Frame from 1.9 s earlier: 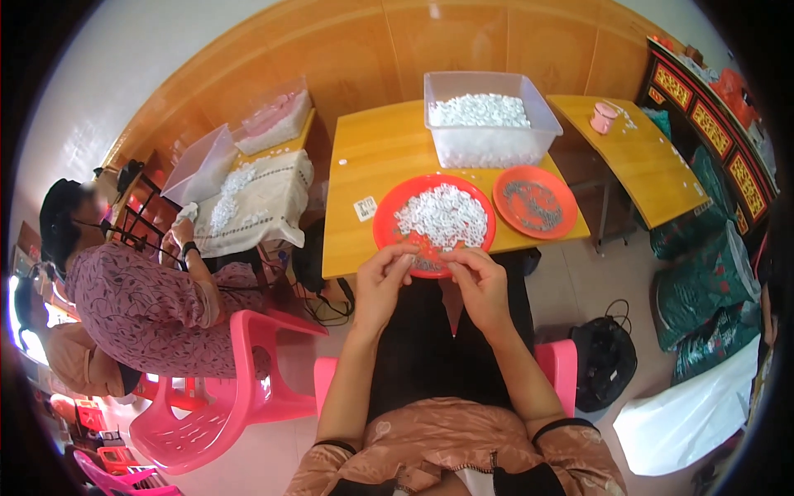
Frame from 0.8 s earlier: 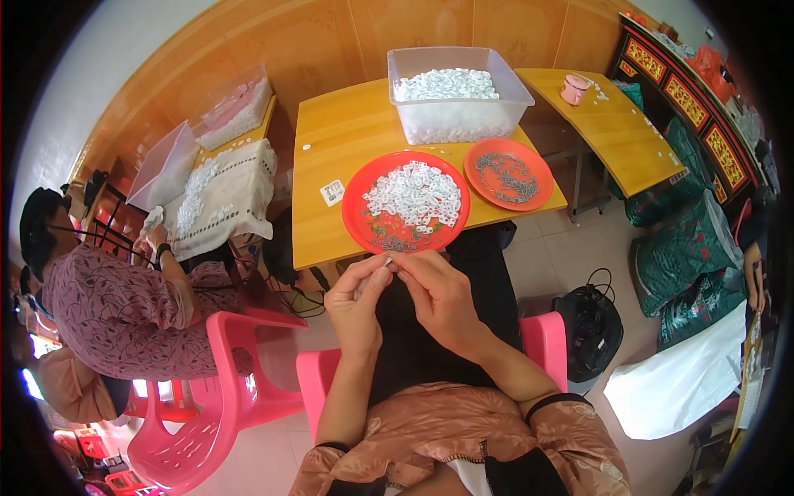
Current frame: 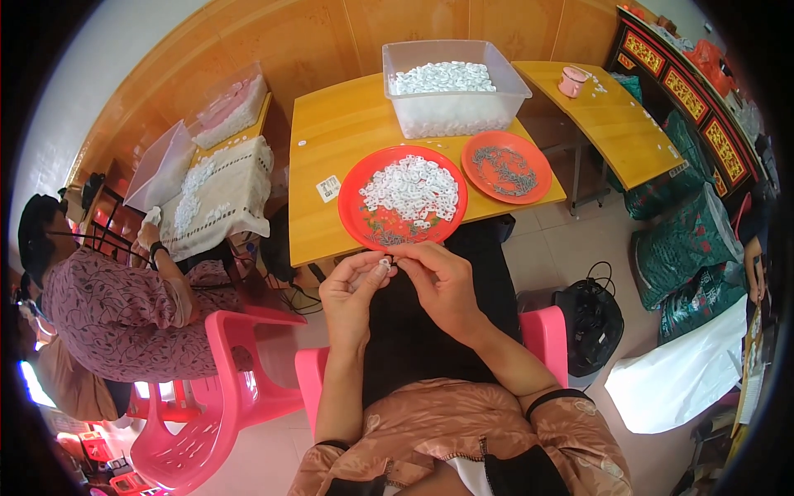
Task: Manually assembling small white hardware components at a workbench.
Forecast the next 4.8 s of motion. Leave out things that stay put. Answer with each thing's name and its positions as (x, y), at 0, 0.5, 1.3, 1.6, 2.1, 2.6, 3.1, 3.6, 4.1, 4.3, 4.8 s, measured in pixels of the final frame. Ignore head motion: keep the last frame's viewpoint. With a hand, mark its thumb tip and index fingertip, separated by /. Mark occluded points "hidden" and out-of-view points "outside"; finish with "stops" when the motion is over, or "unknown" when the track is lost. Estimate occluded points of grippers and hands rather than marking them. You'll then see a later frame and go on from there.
small white plastic insert: (385, 264) (384, 264) (388, 264) (382, 258) (381, 258) (383, 259) (359, 252) (348, 250) (367, 253) (376, 255) (379, 259)
round white plastic shell: hidden hidden hidden hidden hidden hidden hidden hidden (400, 210) (391, 242) (395, 252)
left hand: (386, 268)/(383, 255) (385, 270)/(382, 255) (389, 268)/(386, 257) (383, 263)/(378, 251) (383, 263)/(376, 250) (385, 264)/(379, 249) (360, 257)/(352, 241) (348, 255)/(342, 241) (368, 256)/(360, 241) (380, 259)/(371, 242) (383, 264)/(377, 247)
right hand: (409, 262)/(401, 251) (406, 265)/(401, 248) (406, 260)/(422, 254) (405, 254)/(409, 242) (403, 259)/(403, 254) (402, 258)/(402, 255) (416, 240)/(414, 235) (423, 201)/(425, 197) (409, 215)/(407, 207) (404, 244)/(397, 234) (411, 252)/(398, 241)

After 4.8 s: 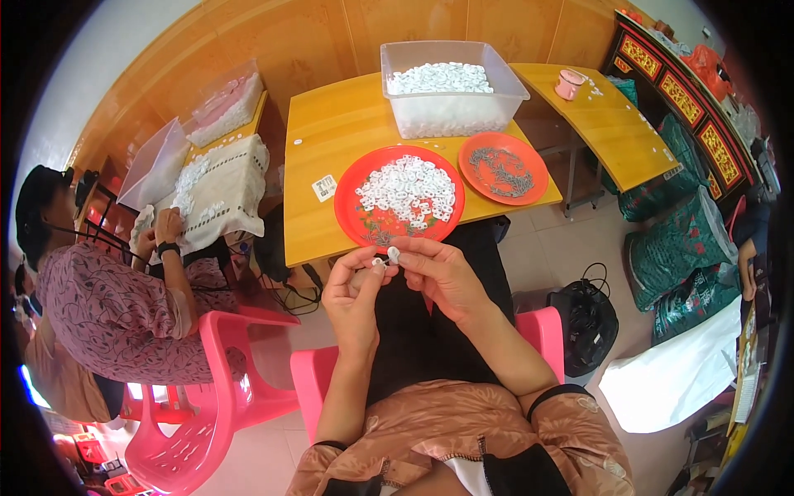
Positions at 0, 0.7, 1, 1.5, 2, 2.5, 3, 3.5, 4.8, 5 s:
small white plastic insert: (377, 262) (384, 263) (385, 266) (386, 264) (381, 275) (383, 278) (394, 274) (384, 272) (382, 269) (387, 264)
round white plastic shell: (393, 254) (391, 259) (392, 260) (392, 259) (389, 269) (389, 273) (398, 269) (390, 270) (388, 270) (392, 265)
left hand: (381, 266)/(375, 250) (386, 271)/(376, 254) (390, 271)/(378, 258) (387, 270)/(376, 263) (391, 281)/(391, 255) (396, 281)/(403, 260) (397, 275)/(405, 258) (385, 272)/(397, 253) (375, 272)/(389, 250) (386, 270)/(393, 247)
right hand: (409, 255)/(396, 243) (403, 265)/(397, 250) (405, 265)/(399, 253) (407, 265)/(402, 251) (407, 272)/(407, 253) (408, 275)/(422, 258) (408, 263)/(404, 282) (399, 285)/(406, 276) (398, 279)/(400, 272) (406, 265)/(402, 277)

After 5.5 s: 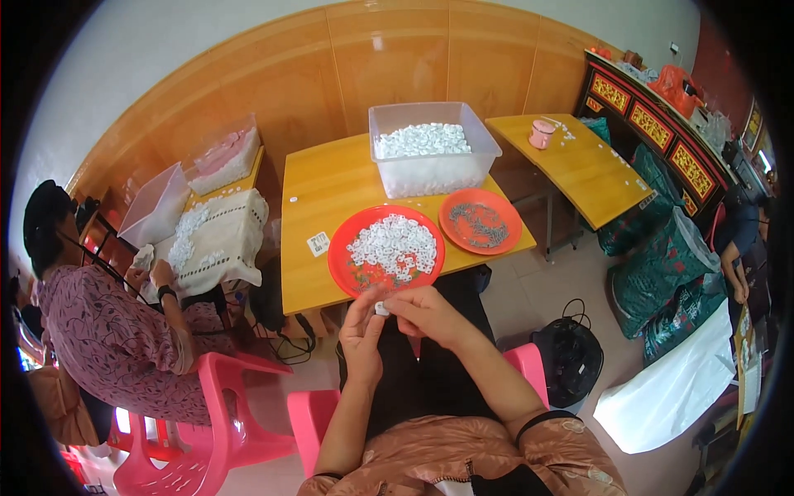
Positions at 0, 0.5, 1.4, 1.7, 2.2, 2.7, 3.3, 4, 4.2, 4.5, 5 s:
small white plastic insert: hidden hidden (392, 270) (379, 295) (396, 309) (393, 310) (392, 309) (349, 296) (339, 299) (349, 298) (351, 298)
left hand: (378, 308)/(379, 289) (338, 297)/(341, 288) (364, 299)/(364, 290) (381, 303)/(379, 293) (392, 313)/(393, 307) (393, 318)/(397, 302) (394, 314)/(397, 304) (350, 298)/(350, 292) (343, 302)/(344, 295) (350, 300)/(352, 295) (353, 303)/(355, 296)
right hand: (392, 301)/(391, 317) (415, 189)/(418, 197) (402, 271)/(406, 270) (388, 295)/(385, 303) (405, 309)/(399, 317) (404, 309)/(398, 322) (403, 306)/(398, 323) (386, 338)/(387, 348) stops

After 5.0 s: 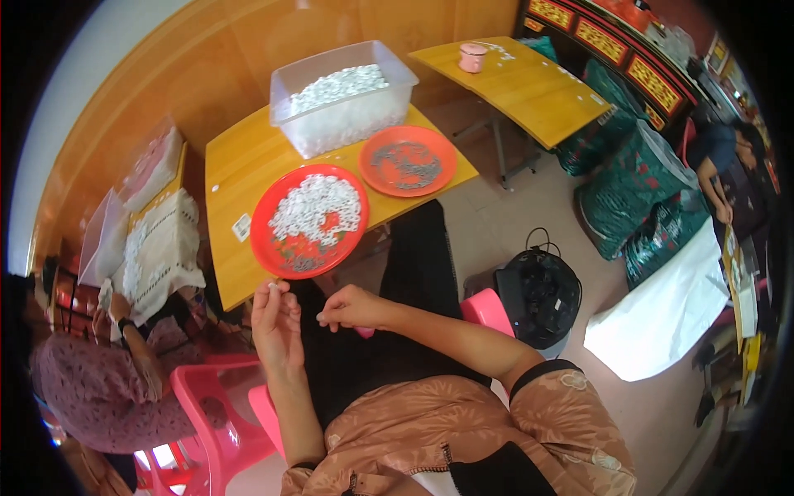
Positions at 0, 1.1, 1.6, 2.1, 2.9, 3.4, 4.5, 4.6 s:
small white plastic insert: (272, 284) (288, 280) (285, 283) (286, 282) (256, 290) (237, 296) (251, 289) (250, 289)
left hand: (275, 289)/(276, 281) (283, 291)/(292, 279) (278, 294)/(288, 282) (278, 291)/(290, 280) (245, 298)/(252, 286) (237, 302)/(238, 292) (251, 292)/(254, 286) (251, 292)/(254, 286)
right hand: (322, 319)/(328, 324) (305, 340)/(309, 344) (301, 353)/(304, 357) (291, 353)/(297, 355) (305, 317)/(312, 323) (298, 243)/(298, 240) (315, 244)/(320, 239) (316, 244)/(320, 239)

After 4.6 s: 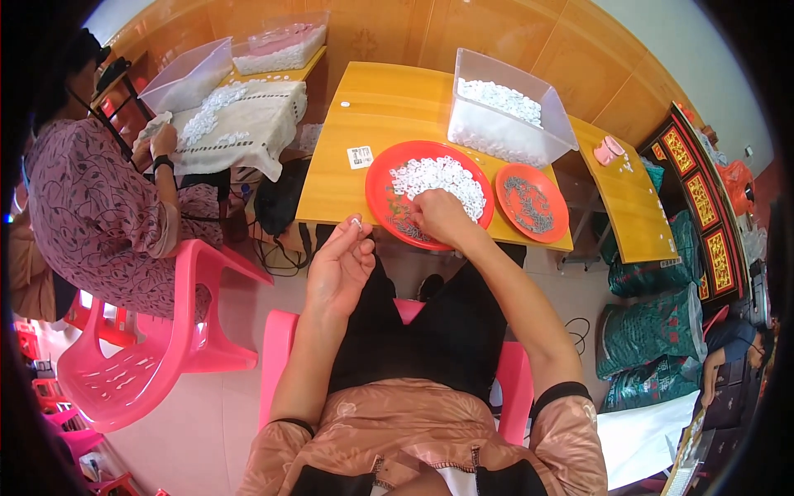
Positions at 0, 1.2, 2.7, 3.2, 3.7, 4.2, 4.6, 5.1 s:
small white plastic insert: (355, 221) (399, 240) (402, 240) (382, 227) (374, 220) (391, 224) (402, 235) (404, 242)
left hand: (355, 224)/(359, 219) (399, 244)/(403, 232) (403, 246)/(403, 232) (384, 235)/(384, 222) (376, 226)/(377, 213) (392, 229)/(393, 218) (400, 237)/(402, 229) (406, 245)/(407, 235)
right hand: (417, 218)/(423, 216) (426, 245)/(421, 230) (426, 243)/(424, 239) (449, 196)/(439, 199) (432, 183)/(434, 178) (441, 185)/(441, 179) (437, 234)/(433, 219) (438, 239)/(432, 225)

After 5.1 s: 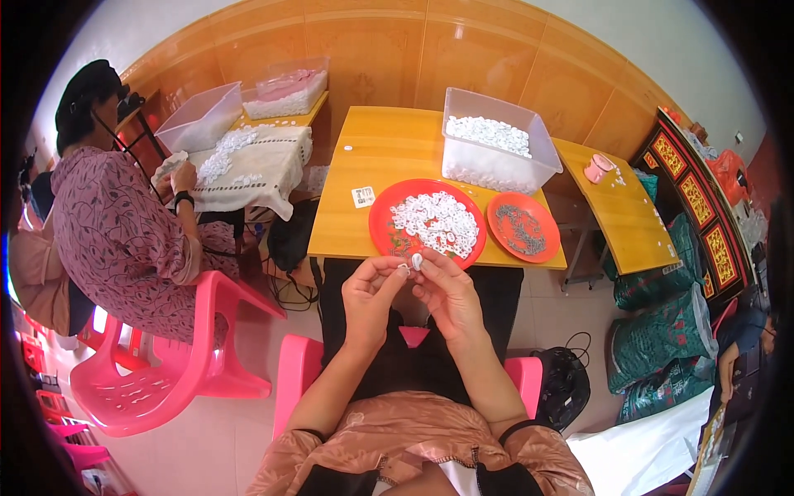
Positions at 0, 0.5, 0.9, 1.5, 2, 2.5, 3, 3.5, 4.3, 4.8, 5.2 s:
small white plastic insert: (403, 268) (398, 264) (400, 266) (405, 272) (407, 271) (410, 272) (412, 280) (408, 287) (401, 280) stops
round white plastic shell: (417, 260) (414, 262) (421, 270) (430, 265) (422, 268) (420, 268) (418, 276) (414, 285) (406, 277) (407, 287) (405, 285)
left hand: (405, 271)/(405, 262) (397, 265)/(398, 257) (396, 267)/(399, 259) (404, 274)/(406, 266) (407, 274)/(406, 266) (409, 276)/(407, 267) (411, 281)/(405, 274) (414, 293)/(428, 276) (401, 279)/(415, 266) stops
right hand: (433, 264)/(428, 252) (425, 268)/(423, 255) (427, 279)/(422, 259) (439, 263)/(429, 253) (430, 271)/(422, 254) (429, 272)/(422, 256) (432, 280)/(429, 261) (429, 288)/(453, 277) (416, 286)/(411, 291) (404, 297)/(420, 295) (401, 294)/(414, 286)

